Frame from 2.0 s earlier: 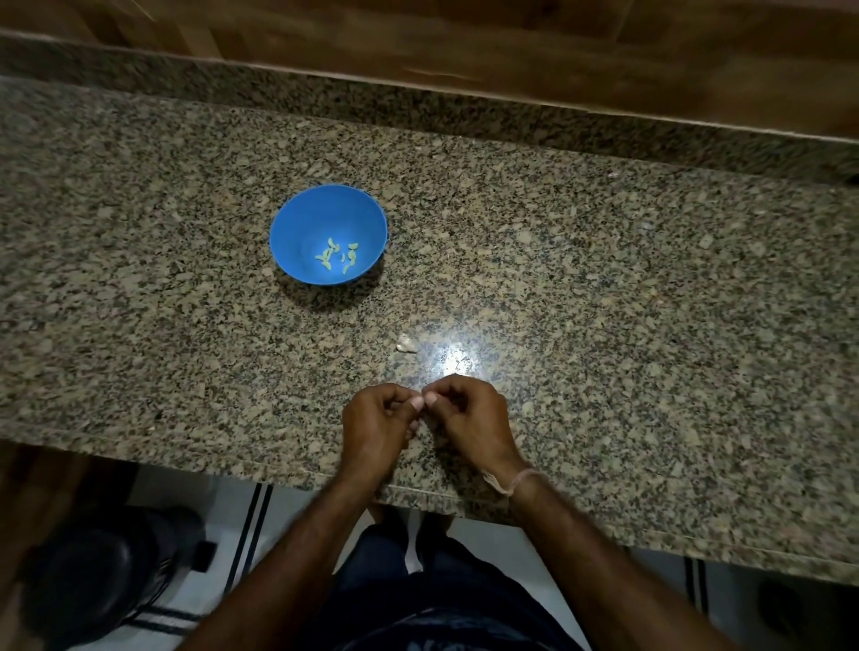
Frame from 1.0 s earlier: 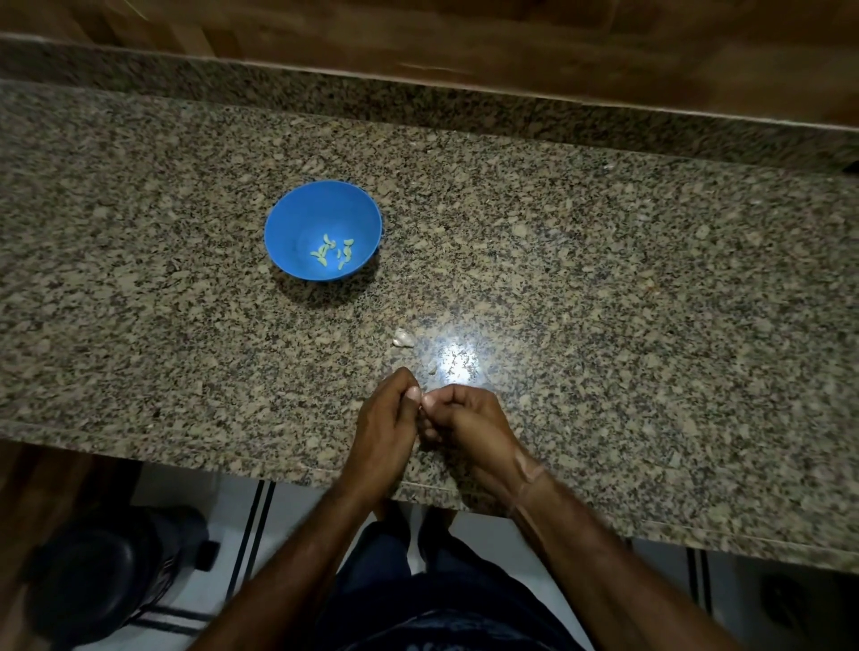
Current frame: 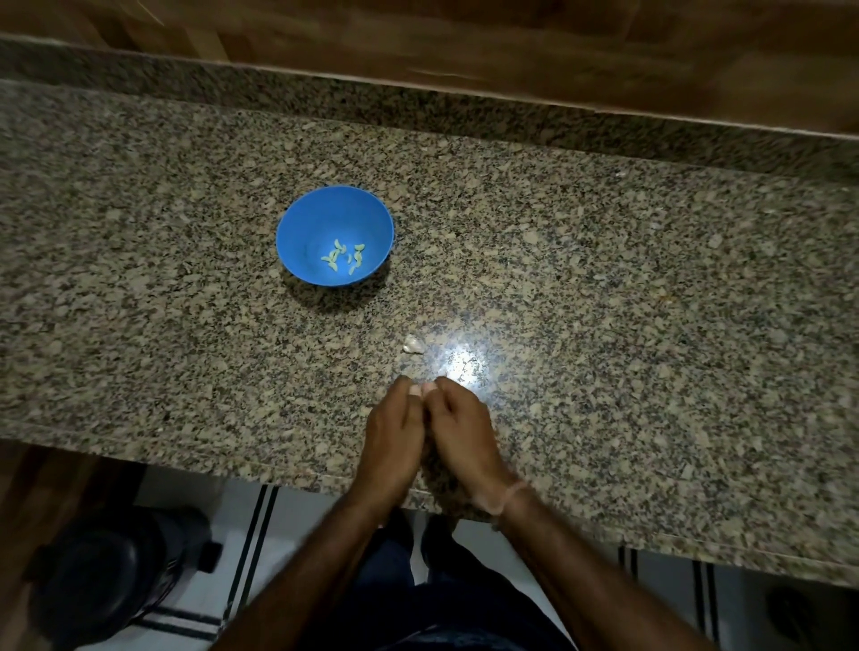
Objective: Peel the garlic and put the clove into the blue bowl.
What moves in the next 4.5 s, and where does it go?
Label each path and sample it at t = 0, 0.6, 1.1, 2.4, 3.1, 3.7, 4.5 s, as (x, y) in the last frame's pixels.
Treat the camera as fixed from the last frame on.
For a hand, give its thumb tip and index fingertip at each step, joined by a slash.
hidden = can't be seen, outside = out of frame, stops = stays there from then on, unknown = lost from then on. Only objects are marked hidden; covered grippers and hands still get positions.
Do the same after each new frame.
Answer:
left hand: (416, 384)/(431, 406) (413, 383)/(417, 405) (410, 376)/(417, 399) (419, 381)/(418, 409) (415, 387)/(421, 393) (407, 393)/(406, 394) (416, 379)/(415, 387)
right hand: (426, 384)/(425, 412) (429, 379)/(436, 408) (423, 379)/(418, 404) (431, 385)/(432, 406) (432, 392)/(427, 406) (425, 400)/(421, 412) (441, 391)/(436, 397)

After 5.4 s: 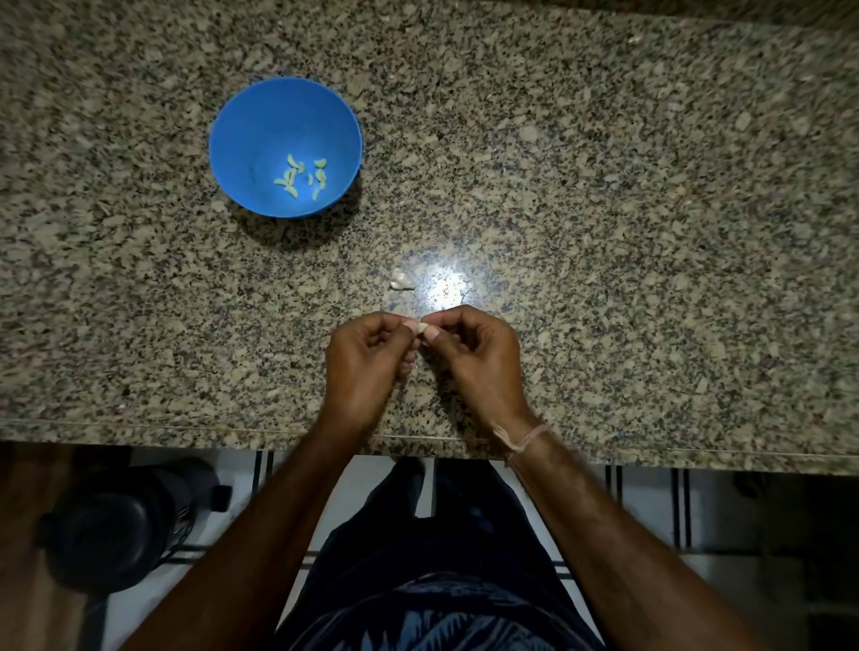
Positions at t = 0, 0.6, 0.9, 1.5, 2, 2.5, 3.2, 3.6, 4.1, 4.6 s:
small garlic clove: (421, 328) (423, 326) (423, 329) (422, 324) (433, 321) (422, 319) (353, 322) (352, 333) stops
bits of garlic skin: hidden hidden hidden hidden hidden hidden (434, 350) (431, 346) (427, 340) (401, 358)
left hand: (408, 325)/(417, 332) (417, 316)/(414, 338) (412, 320)/(415, 346) (414, 316)/(412, 344) (390, 320)/(410, 302) (411, 306)/(419, 323) (350, 329)/(344, 311) (434, 359)/(416, 325) (413, 339)/(422, 344) (382, 356)/(399, 361)
right hand: (430, 330)/(428, 324) (429, 314)/(436, 347) (427, 315)/(438, 347) (426, 328)/(426, 324) (440, 327)/(438, 319) (431, 331)/(428, 312) (457, 353)/(459, 318) (451, 338)/(439, 309) (451, 330)/(439, 293) (434, 333)/(410, 302)

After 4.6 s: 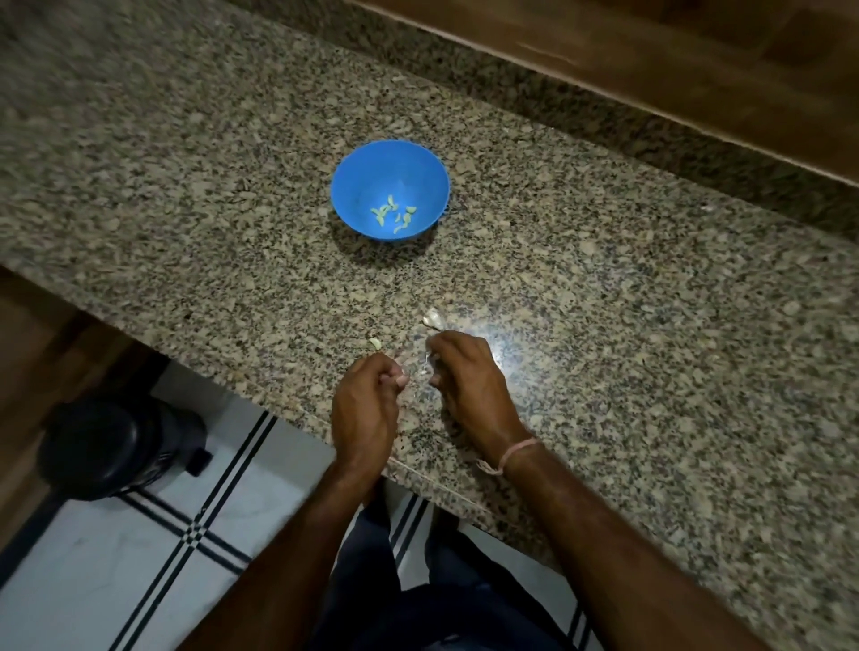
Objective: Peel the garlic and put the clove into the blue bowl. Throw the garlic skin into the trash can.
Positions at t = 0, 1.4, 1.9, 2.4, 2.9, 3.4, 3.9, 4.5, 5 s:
bits of garlic skin: (404, 378) (365, 372) (84, 440) outside outside hidden hidden hidden hidden
left hand: (389, 372)/(401, 380) (369, 383)/(368, 387) (96, 442)/(83, 449) outside outside (56, 469)/(52, 471) outside/(3, 430) outside (267, 380)/(272, 352)
right hand: (441, 373)/(432, 338) (426, 367)/(419, 377) (144, 415)/(122, 416) outside (35, 467)/(12, 467) (94, 437)/(80, 438) (4, 446)/(18, 446) outside (308, 375)/(322, 360)

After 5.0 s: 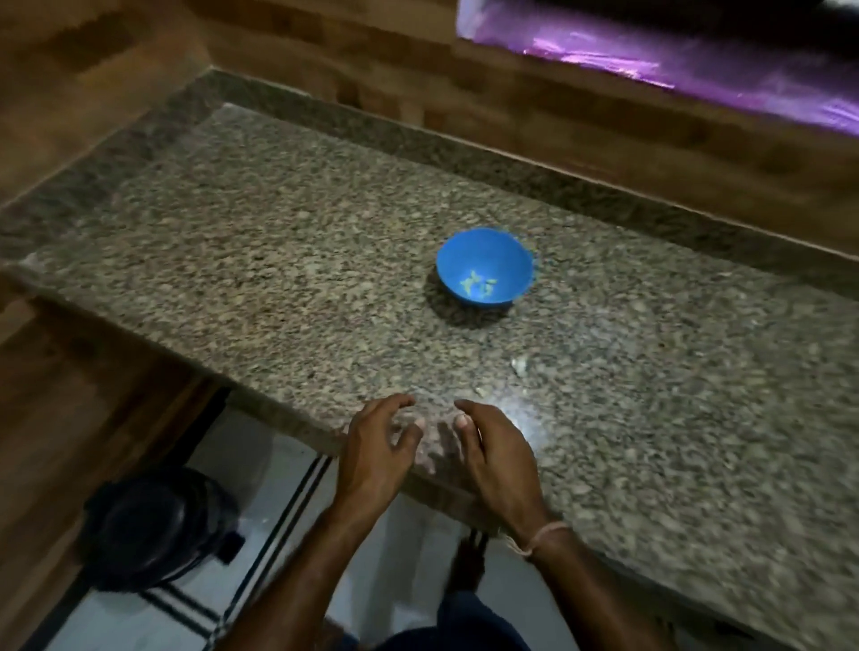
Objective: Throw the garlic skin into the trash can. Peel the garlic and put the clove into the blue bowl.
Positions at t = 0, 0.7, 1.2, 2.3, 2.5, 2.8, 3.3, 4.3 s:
small garlic clove: (479, 391) (486, 367) hidden (482, 292) stops
garlic piece with stem: (519, 365) (519, 365) (519, 365) (531, 381) (540, 376) (545, 380) (535, 378) (517, 374)
left hand: (415, 422)/(415, 398) (481, 361)/(490, 366) (512, 315)/(512, 307) (523, 382)/(529, 370) (535, 377)/(541, 361) (542, 376)/(543, 363) (522, 378)/(529, 372) (527, 398)/(527, 401)
right hand: (462, 414)/(456, 404) (516, 398)/(547, 349) (514, 398)/(547, 343) (539, 386)/(546, 371) (547, 380)/(551, 367) (556, 376)/(555, 367) (553, 394)/(552, 394) (540, 405)/(540, 409)

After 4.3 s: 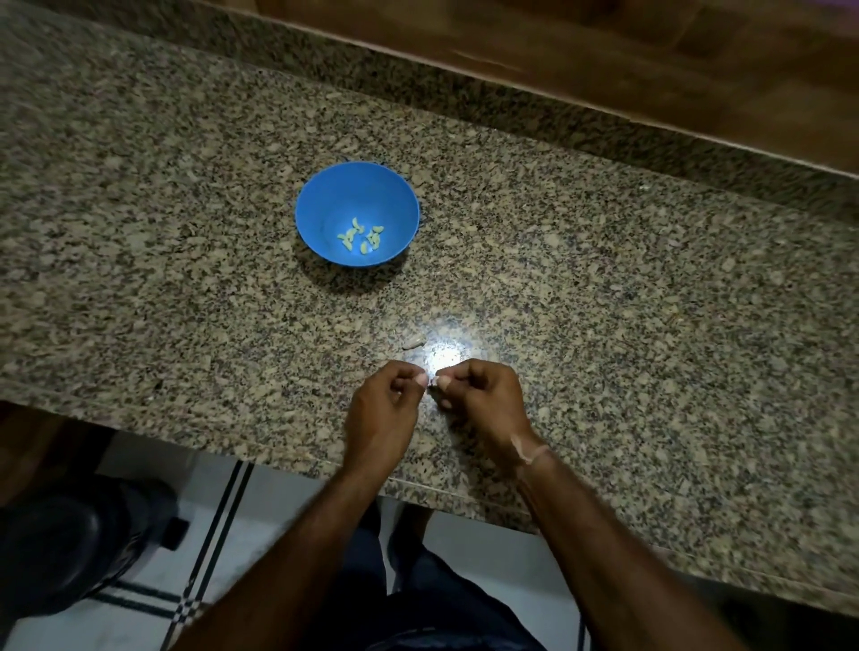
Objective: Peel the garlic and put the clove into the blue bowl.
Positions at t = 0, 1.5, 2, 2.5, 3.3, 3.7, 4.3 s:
right hand: (439, 380)/(440, 383) (442, 375)/(446, 390) (440, 371)/(444, 393) (448, 368)/(450, 392) (443, 368)/(439, 389) (444, 366)/(438, 384) (449, 361)/(451, 388)

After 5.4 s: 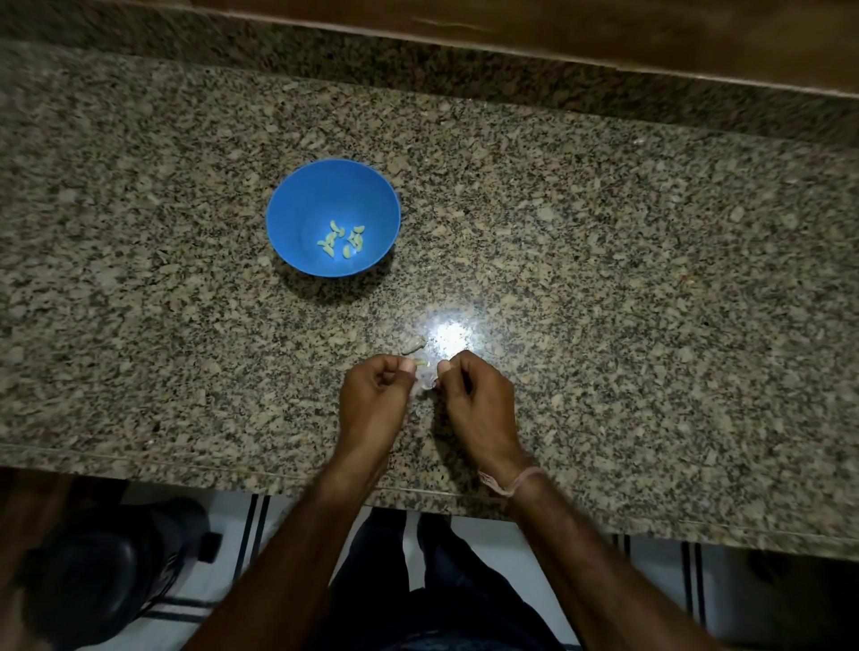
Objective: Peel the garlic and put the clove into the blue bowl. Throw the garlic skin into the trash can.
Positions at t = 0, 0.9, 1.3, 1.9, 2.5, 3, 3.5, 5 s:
small garlic clove: (412, 365) (375, 360) (358, 357) (358, 357) (358, 357) (358, 357) hidden hidden
bits of garlic skin: hidden (405, 384) (389, 395) (377, 410) (344, 424) outside outside hidden
left hand: (409, 358)/(413, 376) (401, 380)/(406, 384) (383, 393)/(386, 396) (370, 409)/(376, 413) (338, 427)/(343, 428) outside outside outside
right hand: (442, 362)/(450, 394) (451, 380)/(443, 369) (457, 406)/(443, 375) (414, 428)/(427, 369) (414, 410)/(401, 418) (33, 630)/(30, 646) outside outside

